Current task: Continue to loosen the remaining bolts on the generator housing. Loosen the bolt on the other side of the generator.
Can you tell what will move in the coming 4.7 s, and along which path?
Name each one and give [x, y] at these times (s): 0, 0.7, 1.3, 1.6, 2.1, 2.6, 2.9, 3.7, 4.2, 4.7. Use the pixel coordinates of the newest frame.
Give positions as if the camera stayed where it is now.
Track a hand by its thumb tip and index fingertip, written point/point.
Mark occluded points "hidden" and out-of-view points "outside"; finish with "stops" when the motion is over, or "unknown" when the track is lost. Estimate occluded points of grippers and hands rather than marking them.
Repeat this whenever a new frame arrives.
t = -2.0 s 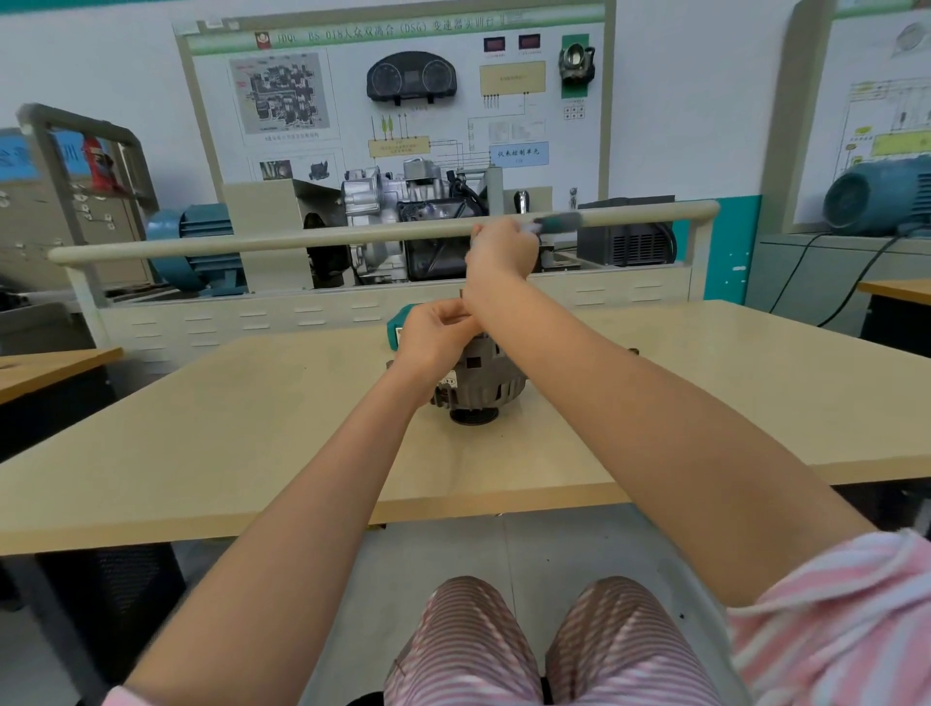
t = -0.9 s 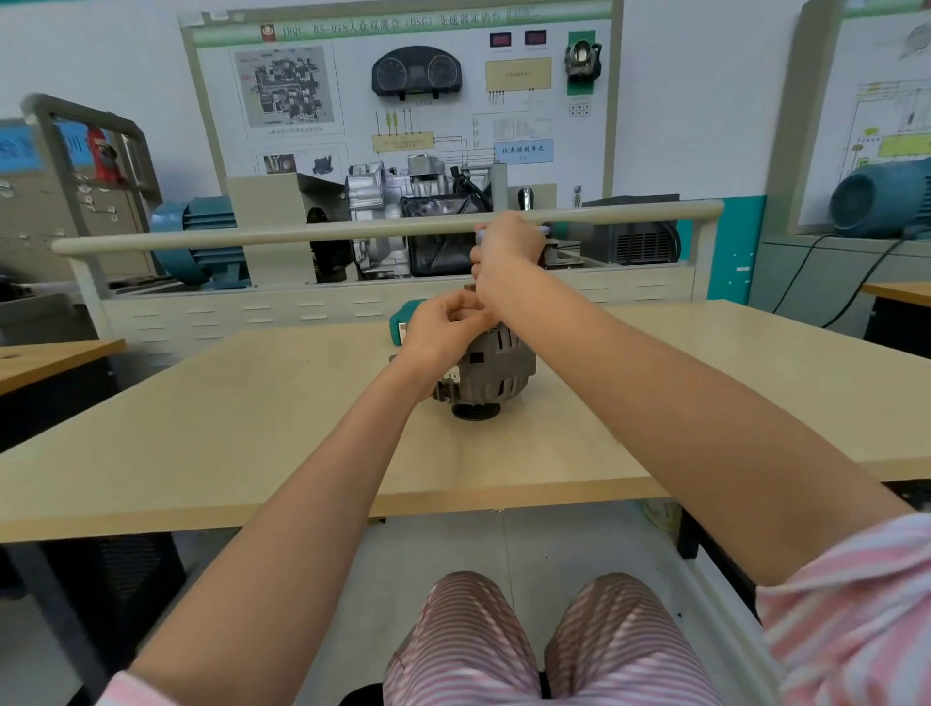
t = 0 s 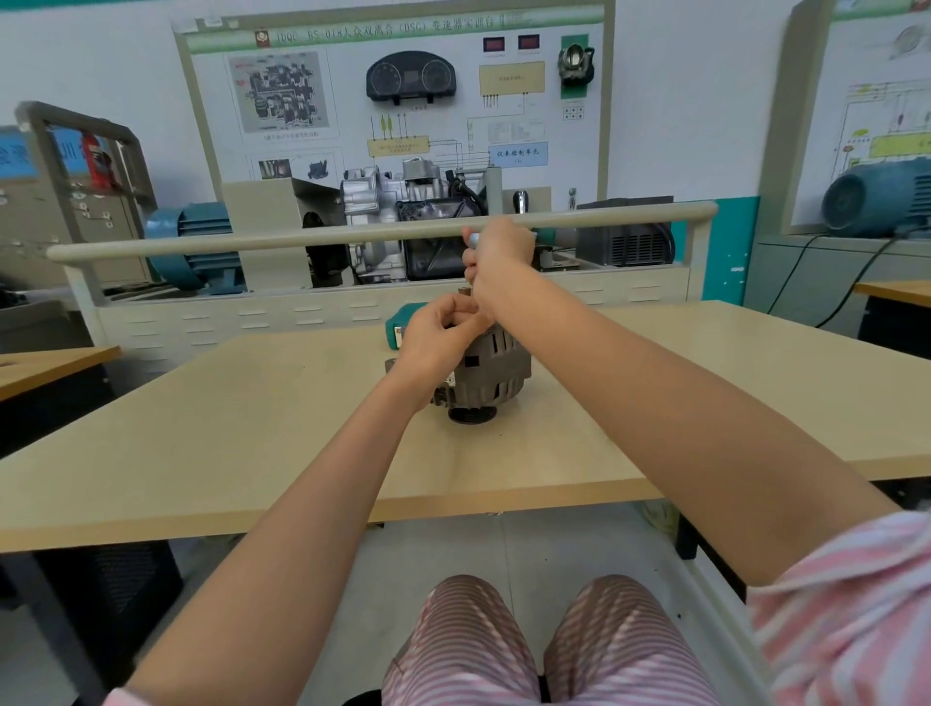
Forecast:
green-handled ratchet wrench with socket: [509, 237] [535, 234] [460, 238] [481, 242] [534, 236] [569, 221] [564, 238] [508, 254] [504, 255] [544, 236]
long steel bolt: hidden hidden hidden hidden hidden [487, 288] [483, 288] [346, 421] [359, 410] [360, 422]
left hand: [487, 313]/[489, 312] [476, 318]/[485, 313] [487, 310]/[482, 309] [487, 314]/[485, 311] [484, 324]/[481, 310] [497, 321]/[493, 310] [490, 281]/[481, 275] [354, 399]/[355, 399] [387, 408]/[359, 399] [366, 346]/[355, 344]
right hand: [492, 235]/[472, 234] [517, 233]/[514, 235] [445, 243]/[419, 255] [473, 236]/[460, 231] [502, 237]/[487, 240] [540, 226]/[528, 225] [541, 245]/[530, 246] [477, 272]/[489, 286] [477, 272]/[487, 288] [514, 253]/[512, 258]

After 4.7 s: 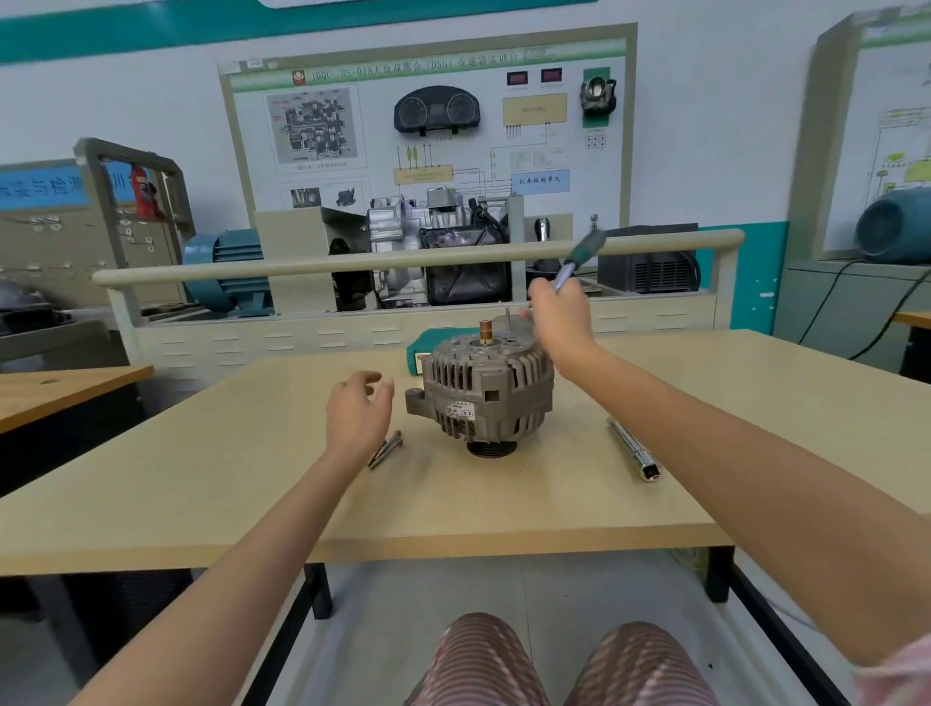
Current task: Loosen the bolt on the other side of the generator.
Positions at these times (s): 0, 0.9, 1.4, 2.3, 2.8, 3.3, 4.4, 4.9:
green-handled ratchet wrench with socket: [566, 271] [607, 310] [584, 308] [514, 264] [511, 283] stops
left hand: [387, 376]/[376, 373] [481, 351]/[452, 347] [448, 346]/[440, 342] [487, 342]/[509, 338] [504, 338]/[518, 336] [504, 343]/[514, 335] [505, 345]/[511, 338] [511, 341]/[523, 338]
right hand: [535, 286]/[534, 292] [594, 328]/[592, 330] [575, 325]/[571, 326] [501, 271]/[488, 264] [504, 289]/[486, 281] [507, 282]/[486, 275] stops

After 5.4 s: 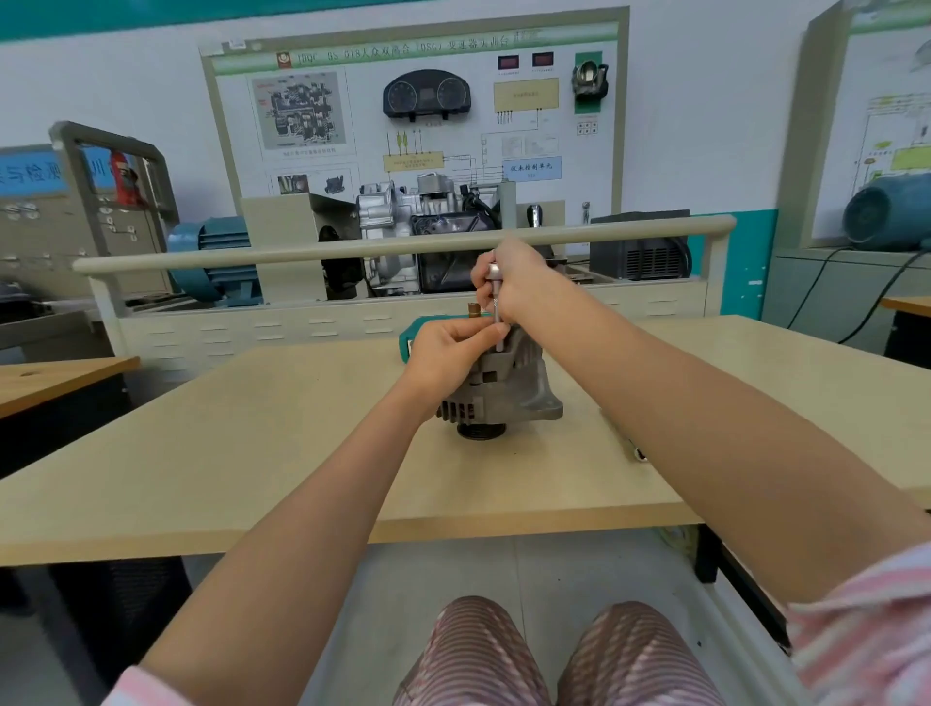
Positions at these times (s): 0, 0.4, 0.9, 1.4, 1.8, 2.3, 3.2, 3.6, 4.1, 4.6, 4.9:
green-handled ratchet wrench with socket: [498, 268] [544, 260] [489, 269] [541, 259] [533, 251] [562, 258] [574, 266] [508, 266] [573, 269] [514, 268] [511, 266]
left hand: [503, 327]/[509, 319] [501, 327]/[511, 325] [506, 324]/[512, 324] [508, 322]/[506, 330] [509, 323]/[503, 334] [503, 322]/[503, 323] [487, 338]/[494, 334] [507, 325]/[511, 315] [481, 336]/[497, 328] [507, 322]/[517, 309] [506, 321]/[510, 312]
right hand: [493, 265]/[474, 254] [513, 252]/[501, 248] [480, 271]/[458, 266] [513, 263]/[502, 264] [477, 239]/[503, 257] [464, 251]/[481, 275] [472, 274]/[489, 259] [483, 239]/[490, 266] [481, 283]/[497, 269] [502, 237]/[507, 268] [501, 237]/[496, 270]

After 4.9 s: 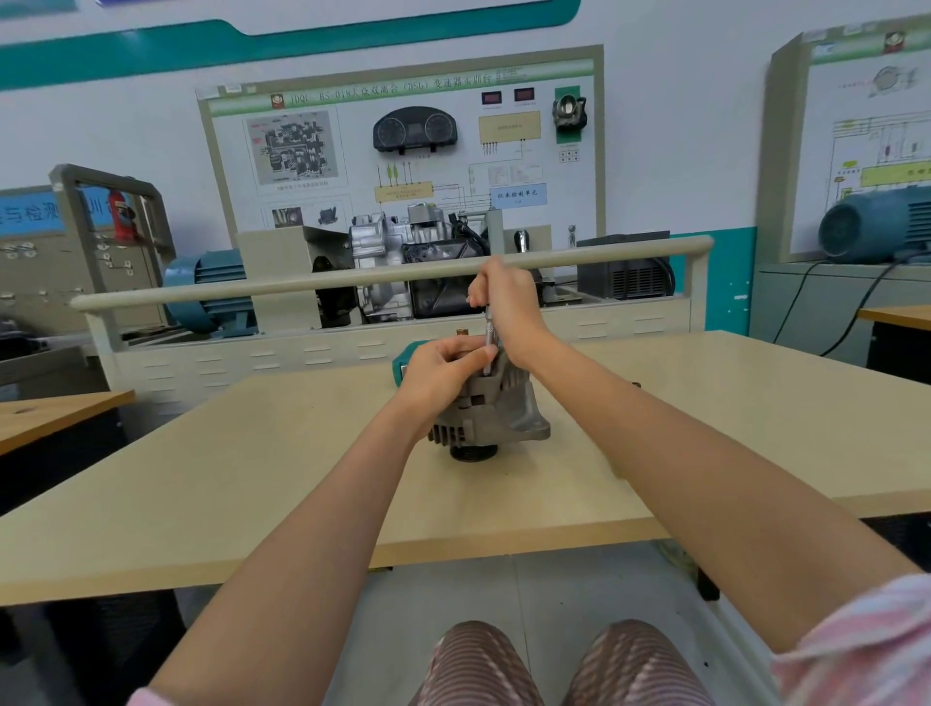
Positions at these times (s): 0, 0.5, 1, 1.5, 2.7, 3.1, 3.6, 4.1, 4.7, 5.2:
green-handled ratchet wrench with socket: [495, 294] [553, 293] [486, 298] [547, 291] [486, 294] [556, 292] [491, 294] [535, 288] [553, 291] [508, 290]
left hand: [492, 346]/[496, 337] [468, 361]/[480, 359] [487, 350]/[491, 339] [474, 362]/[485, 362] [484, 346]/[493, 335] [474, 364]/[481, 358] [488, 351]/[494, 342] [481, 356]/[492, 354] [466, 366]/[477, 365] [487, 354]/[495, 346]
right hand: [484, 267]/[480, 299] [455, 295]/[464, 307] [467, 266]/[456, 307] [464, 278]/[466, 314] [459, 269]/[444, 318] [441, 295]/[470, 299] [455, 272]/[453, 323] [451, 275]/[461, 321] [457, 308]/[472, 297] [456, 284]/[471, 315]

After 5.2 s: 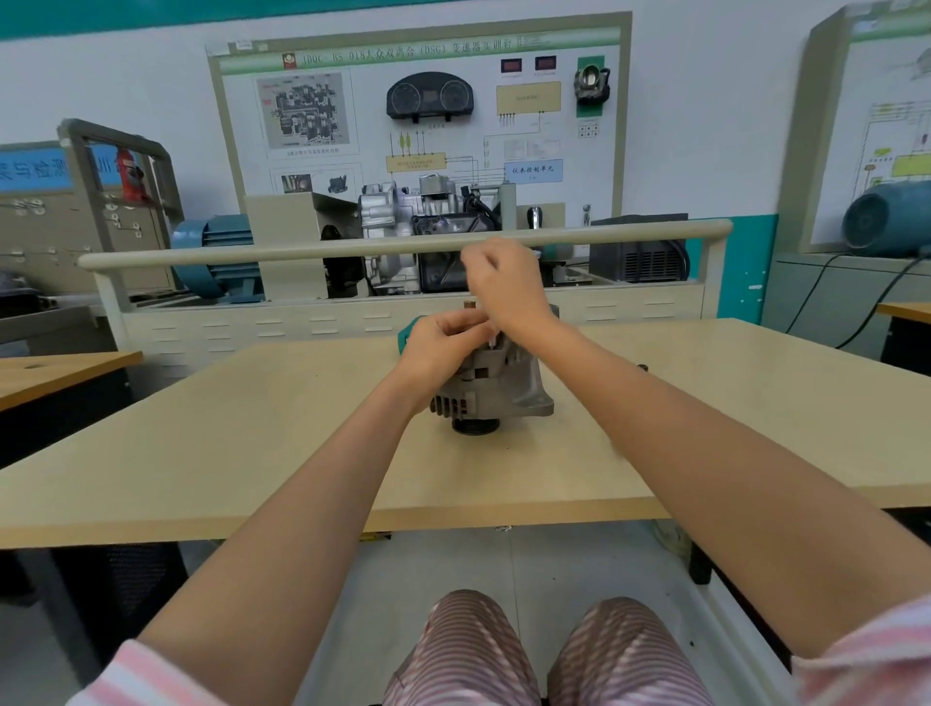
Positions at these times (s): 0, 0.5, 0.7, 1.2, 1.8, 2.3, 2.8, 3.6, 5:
green-handled ratchet wrench with socket: [519, 261] [519, 258] [573, 274] [502, 267] [517, 262] [533, 258] [502, 264] [541, 253] [501, 253]
left hand: [495, 326]/[503, 318] [496, 327]/[501, 320] [480, 338]/[489, 332] [495, 324]/[505, 308] [486, 329]/[495, 329] [482, 333]/[489, 329] [494, 319]/[502, 311] [485, 329]/[496, 330] [489, 330]/[495, 327]
right hand: [466, 252]/[480, 285] [475, 245]/[478, 290] [464, 265]/[485, 264] [482, 231]/[489, 276] [453, 253]/[466, 299] [452, 265]/[467, 283] [476, 236]/[483, 276] [457, 247]/[468, 287] [455, 242]/[468, 277]

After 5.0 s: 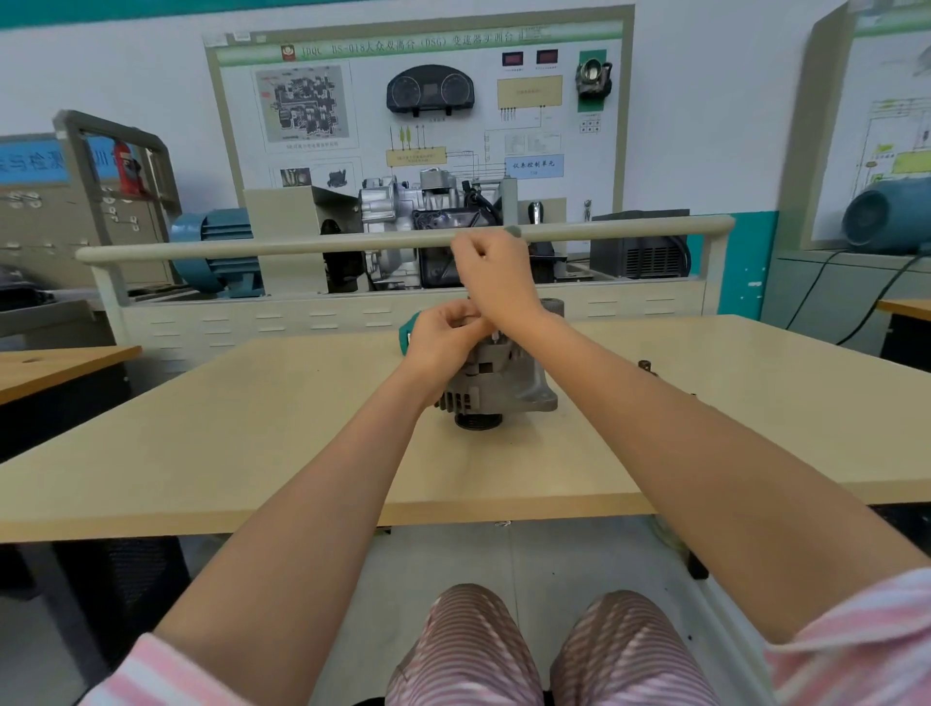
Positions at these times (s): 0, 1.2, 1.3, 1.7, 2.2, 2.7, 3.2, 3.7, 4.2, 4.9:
green-handled ratchet wrench with socket: [506, 247] [552, 250] [570, 253] [523, 254] [541, 250] [506, 260] [554, 252] [517, 257] [537, 251] [497, 252]
left hand: [493, 325]/[499, 322] [479, 326]/[485, 324] [475, 320]/[483, 317] [499, 320]/[501, 314] [485, 330]/[490, 323] [502, 318]/[502, 311] [488, 327]/[492, 319] [498, 319]/[504, 316] [486, 327]/[487, 323] [510, 321]/[502, 315]
right hand: [460, 236]/[473, 271] [456, 256]/[474, 273] [456, 259]/[478, 259] [461, 236]/[478, 272] [456, 253]/[470, 279] [462, 241]/[479, 273] [457, 253]/[473, 278] [453, 248]/[476, 280] [457, 256]/[472, 280] [466, 228]/[479, 263]

